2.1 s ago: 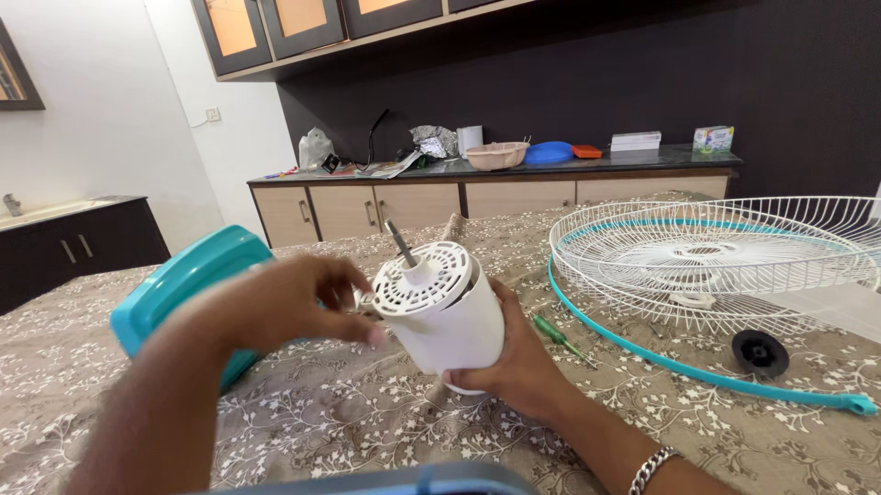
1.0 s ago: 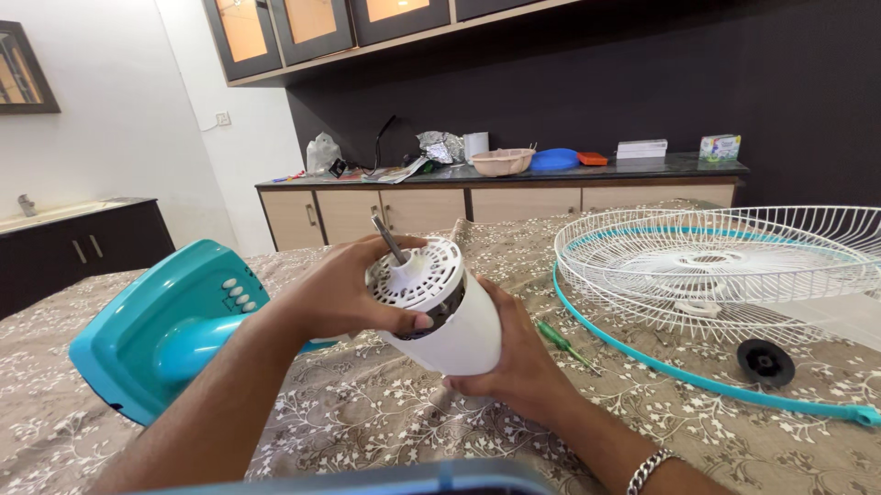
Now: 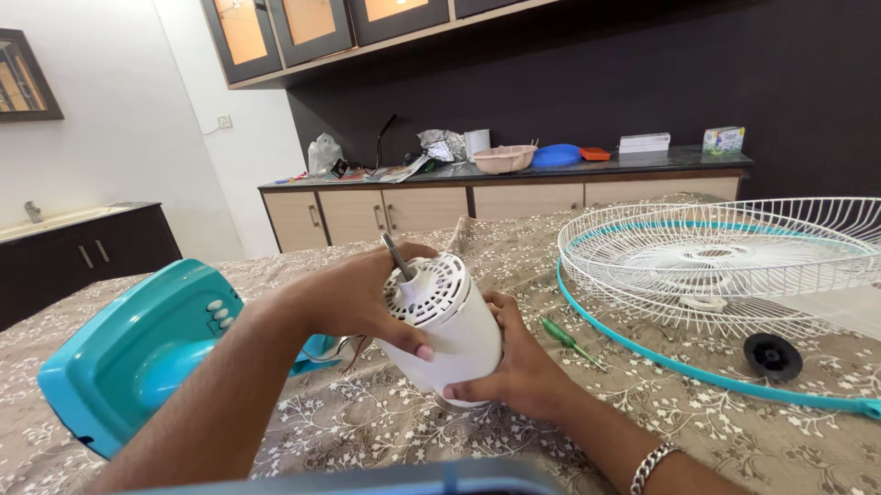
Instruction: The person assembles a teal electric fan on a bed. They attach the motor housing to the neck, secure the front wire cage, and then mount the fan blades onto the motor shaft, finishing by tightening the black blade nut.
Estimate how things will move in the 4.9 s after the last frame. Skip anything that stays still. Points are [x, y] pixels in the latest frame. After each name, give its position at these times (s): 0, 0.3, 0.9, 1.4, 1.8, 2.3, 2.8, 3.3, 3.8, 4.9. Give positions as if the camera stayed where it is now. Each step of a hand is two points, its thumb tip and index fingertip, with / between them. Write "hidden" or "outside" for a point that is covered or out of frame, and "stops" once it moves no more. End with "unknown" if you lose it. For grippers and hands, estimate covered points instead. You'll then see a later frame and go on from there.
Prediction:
white fan motor housing: [445, 325] [440, 313] [439, 317] [447, 321] [458, 322] stops
teal fan base and neck: [158, 364] [156, 366] [155, 368] [158, 367] [145, 369] [142, 367] [145, 370] [145, 378] [163, 394] [151, 400]
left hand: [422, 356]/[426, 260] [425, 331]/[403, 235] [435, 346]/[409, 251] [417, 362]/[408, 259] [413, 342]/[409, 281] [421, 332]/[414, 282] [403, 283]/[416, 278] [401, 277]/[397, 270] [420, 321]/[398, 306] [410, 372]/[409, 289]
right hand: [453, 397]/[479, 298] [448, 394]/[482, 291] [446, 384]/[472, 285] [439, 378]/[473, 280] [456, 371]/[472, 298] [460, 364]/[478, 297] [461, 364]/[481, 293] [460, 365]/[481, 296] [458, 362]/[480, 298] [430, 338]/[483, 281]

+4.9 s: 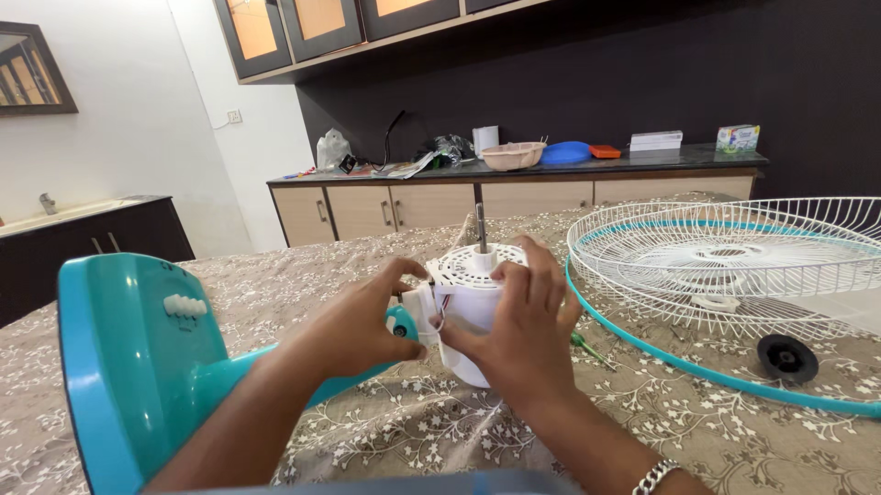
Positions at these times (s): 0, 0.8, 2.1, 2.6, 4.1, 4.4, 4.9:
white fan motor housing: [475, 311] [457, 312] [471, 311] [467, 314] [447, 275] [436, 280] [446, 318]
teal fan base and neck: [168, 378] [166, 354] [148, 369] [122, 377] [101, 390] [89, 391] [107, 406]
left hand: [420, 359]/[420, 277] [392, 338]/[418, 259] [437, 330]/[434, 253] [464, 278]/[432, 248] [446, 301]/[415, 207] [435, 301]/[401, 214] [443, 311]/[400, 256]
right hand: [440, 326]/[495, 271] [414, 318]/[466, 272] [456, 291]/[507, 265] [439, 338]/[496, 272] [420, 315]/[470, 228] [414, 324]/[458, 231] [434, 362]/[479, 247]

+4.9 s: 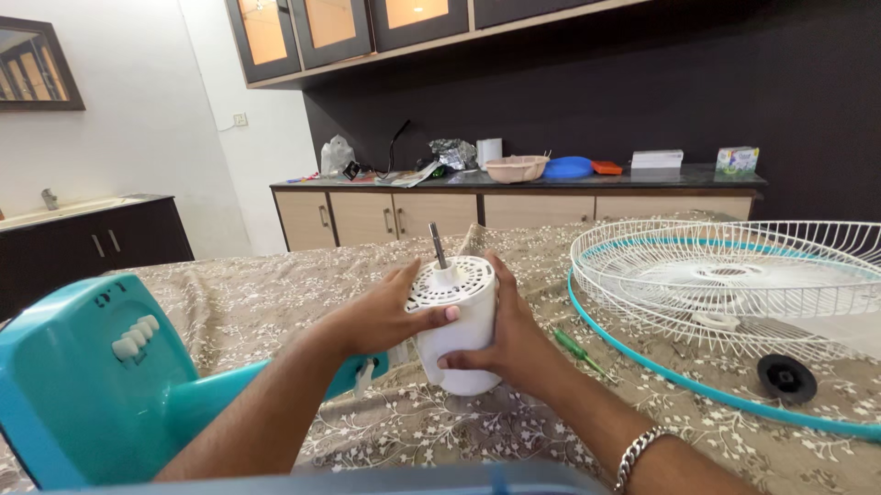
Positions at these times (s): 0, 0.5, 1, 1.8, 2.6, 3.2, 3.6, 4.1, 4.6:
white fan motor housing: [457, 323] [463, 325] [468, 326] [458, 334] [456, 323] [473, 304] [485, 306] stops
teal fan base and neck: [127, 396] [120, 399] [134, 403] [139, 402] [131, 400] [168, 372] [204, 360] [193, 369] [192, 343]
left hand: [455, 316]/[411, 260] [471, 311]/[421, 266] [490, 315]/[436, 254] [468, 326]/[437, 249] [469, 329]/[418, 253] [465, 355]/[445, 246] [478, 386]/[474, 245] [337, 360]/[352, 391] [310, 320]/[329, 329]
right hand: [444, 366]/[492, 254] [446, 373]/[504, 265] [446, 374]/[491, 283] [530, 307]/[536, 287] [448, 392]/[496, 290] [455, 369]/[509, 283] [456, 354]/[516, 275] [462, 361]/[519, 278] [462, 359]/[521, 276]

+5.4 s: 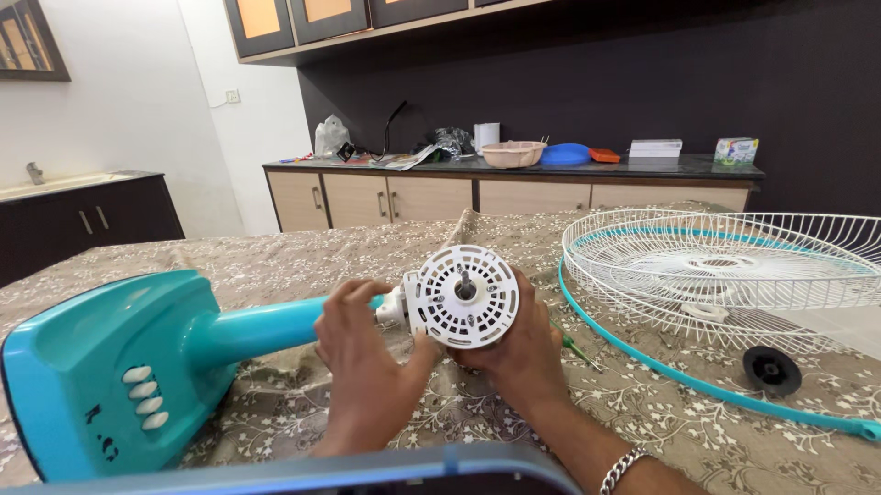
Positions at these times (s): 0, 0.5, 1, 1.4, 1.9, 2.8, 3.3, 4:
white fan motor housing: [465, 297] [462, 296] [465, 295] [463, 293] [468, 301] [462, 296] [453, 275] [428, 262]
white rear wire cage: [724, 260] [724, 260] [724, 260] [724, 260] [731, 259] [607, 175] [494, 139] [439, 206]
left hand: [416, 340]/[373, 294] [482, 364]/[402, 262] [477, 362]/[402, 266] [475, 361]/[416, 262] [474, 363]/[424, 273] [462, 355]/[420, 279] [444, 328]/[398, 248] [432, 283]/[394, 232]
right hand: [446, 351]/[507, 265] [455, 350]/[509, 267] [455, 359]/[506, 266] [509, 319]/[507, 267] [635, 281]/[652, 266] [574, 209]/[576, 190] [525, 231]/[523, 199] [518, 329]/[501, 298]

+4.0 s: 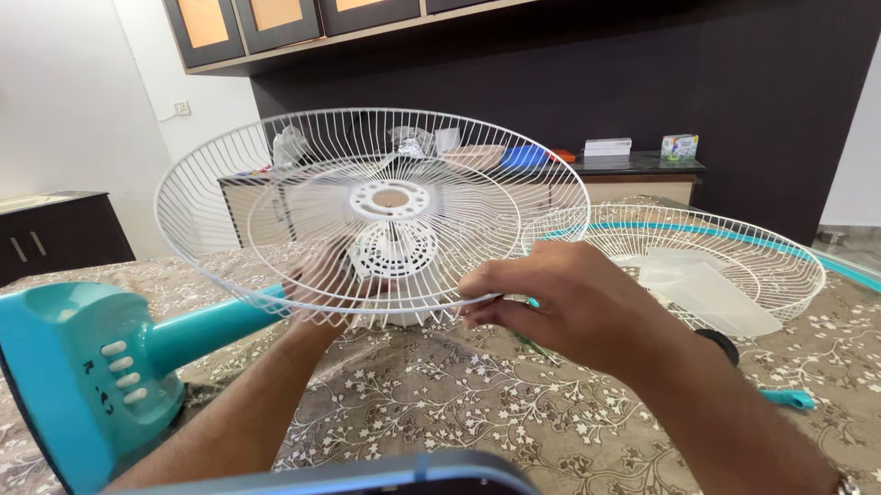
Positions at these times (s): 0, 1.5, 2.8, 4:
white fan motor housing: [395, 264] [404, 283] [401, 276] [417, 277]
white rear wire cage: [385, 206] [401, 288] [404, 282] [414, 280]
left hand: [399, 284]/[360, 236] [231, 239]/[245, 233] [233, 274]/[224, 243] [409, 259]/[399, 249]
right hand: [477, 323]/[461, 294] [414, 254]/[402, 243] [412, 253]/[399, 243] [419, 250]/[427, 231]

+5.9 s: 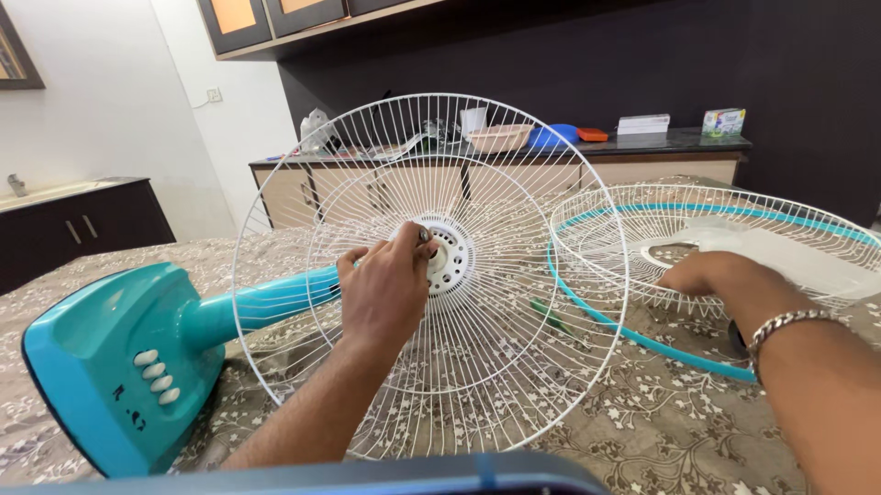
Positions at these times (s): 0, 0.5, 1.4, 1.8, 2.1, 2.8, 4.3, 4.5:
white fan motor housing: [440, 258] [440, 261] [441, 261] [443, 270] [440, 273] [430, 275] [445, 261] [445, 264]
white plastic lock nut: hidden hidden [581, 105] [419, 225] [421, 238] [429, 260] [436, 252] [434, 252]
left hand: [421, 250]/[421, 251] [421, 251]/[420, 249] [428, 249]/[424, 241] [423, 255]/[419, 241] [418, 256]/[413, 236] [441, 291]/[418, 237] [432, 244]/[425, 238] [429, 245]/[424, 237]
right hand: [656, 284]/[674, 280] [653, 252]/[689, 252] [608, 99]/[597, 94] [427, 201]/[422, 206] [423, 231]/[426, 219] [427, 239]/[430, 232] [516, 207]/[517, 175] [440, 308]/[448, 232]

